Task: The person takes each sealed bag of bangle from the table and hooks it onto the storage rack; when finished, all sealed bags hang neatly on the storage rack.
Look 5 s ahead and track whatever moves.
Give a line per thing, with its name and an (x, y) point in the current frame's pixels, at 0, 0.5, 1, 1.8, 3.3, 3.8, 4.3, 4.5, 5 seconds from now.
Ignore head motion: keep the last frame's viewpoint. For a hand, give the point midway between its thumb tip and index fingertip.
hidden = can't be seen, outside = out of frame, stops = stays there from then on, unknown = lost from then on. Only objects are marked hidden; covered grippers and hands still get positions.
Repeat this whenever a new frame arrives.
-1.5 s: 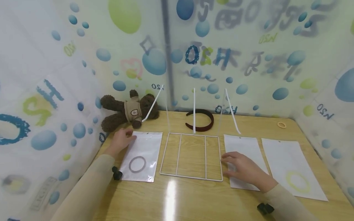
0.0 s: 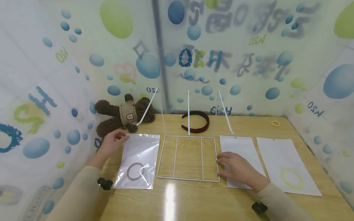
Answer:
sealed bag with purple bangle: (138, 161) (140, 157) (142, 154) (136, 151) (142, 129) (150, 120) (155, 116) stops
left hand: (124, 136) (124, 131) (122, 130) (110, 127) (119, 109) (126, 102) (128, 101) (128, 102) (129, 126)

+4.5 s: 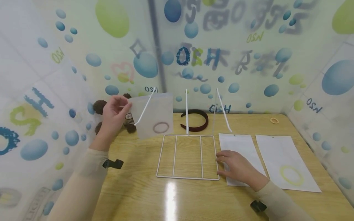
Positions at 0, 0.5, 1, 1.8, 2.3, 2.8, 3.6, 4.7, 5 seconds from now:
left hand: (125, 102) (127, 126) (147, 155) (156, 167) stops
right hand: (215, 167) (215, 167) (215, 167) (215, 167) (217, 165) (236, 146) (245, 137) (247, 136) (249, 136)

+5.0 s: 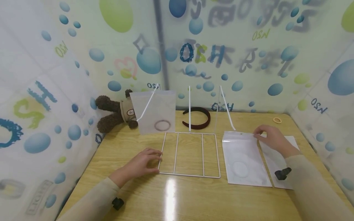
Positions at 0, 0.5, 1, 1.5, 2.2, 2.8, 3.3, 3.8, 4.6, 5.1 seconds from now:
sealed bag with white bangle: (244, 158) (244, 158) (243, 157) (241, 158) (231, 155) (211, 152) (205, 147) (204, 140) (198, 124) (193, 123)
right hand: (252, 135) (252, 136) (256, 135) (254, 136) (245, 139) (220, 131) (208, 127) (208, 119) (205, 102) (206, 102)

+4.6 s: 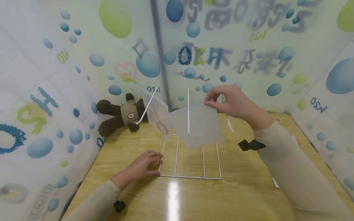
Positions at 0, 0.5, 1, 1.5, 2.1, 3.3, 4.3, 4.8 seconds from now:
sealed bag with yellow bangle: (276, 182) (276, 182) (276, 182) (276, 182) (276, 182) (276, 182) (285, 163) (286, 162)
right hand: (203, 103) (203, 104) (225, 102) (255, 118) (278, 133) (286, 140) (287, 139) (290, 139)

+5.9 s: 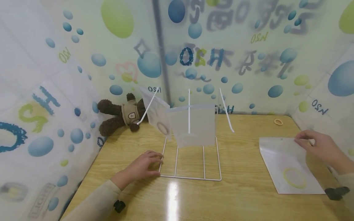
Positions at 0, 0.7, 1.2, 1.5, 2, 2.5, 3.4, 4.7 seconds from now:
sealed bag with yellow bangle: (288, 165) (288, 165) (285, 164) (278, 163) (266, 157) (257, 156) (242, 156) (233, 143)
right hand: (292, 140) (298, 140) (300, 138) (298, 137) (286, 138) (272, 140) (256, 137) (243, 121)

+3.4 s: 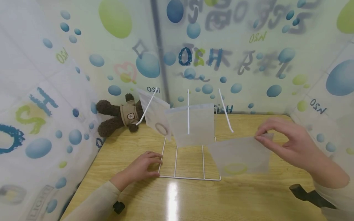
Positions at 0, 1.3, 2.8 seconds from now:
sealed bag with yellow bangle: (241, 156) (233, 143) (219, 127)
right hand: (255, 137) (242, 120) (248, 110)

